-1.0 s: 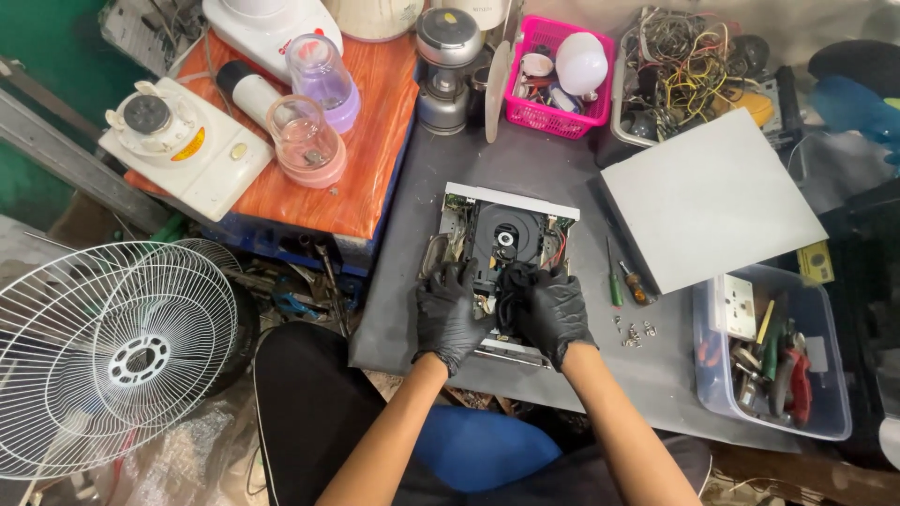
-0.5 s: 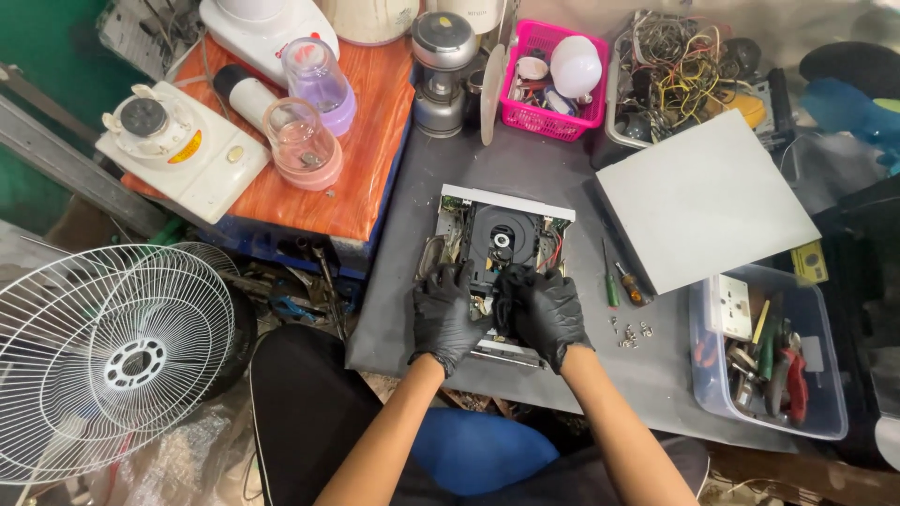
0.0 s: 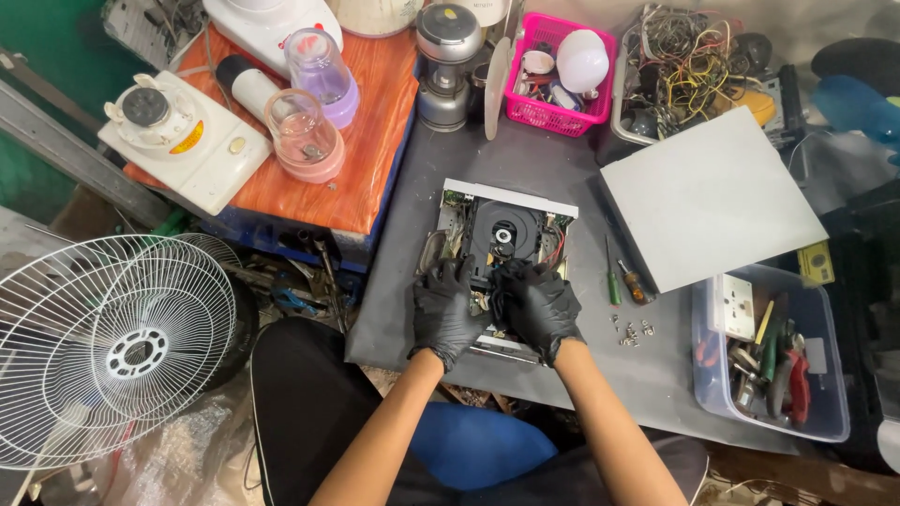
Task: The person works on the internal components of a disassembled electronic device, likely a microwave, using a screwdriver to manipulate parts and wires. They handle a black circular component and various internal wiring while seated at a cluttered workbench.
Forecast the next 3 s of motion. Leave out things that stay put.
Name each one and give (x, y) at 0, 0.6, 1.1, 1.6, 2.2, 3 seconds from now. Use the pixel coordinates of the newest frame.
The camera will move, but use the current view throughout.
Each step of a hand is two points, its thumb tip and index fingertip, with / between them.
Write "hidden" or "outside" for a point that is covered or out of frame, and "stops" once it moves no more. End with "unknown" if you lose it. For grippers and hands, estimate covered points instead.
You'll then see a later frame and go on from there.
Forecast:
black cleaning cloth: (510, 285) (577, 284) (545, 278) (541, 272) stops
left hand: (488, 318)/(469, 259) (496, 321)/(473, 256) (498, 321)/(485, 264) stops
right hand: (502, 299)/(503, 284) (587, 271)/(588, 262) (531, 304)/(533, 278) (531, 290)/(529, 273) (528, 289)/(529, 282) (541, 297)/(539, 272)

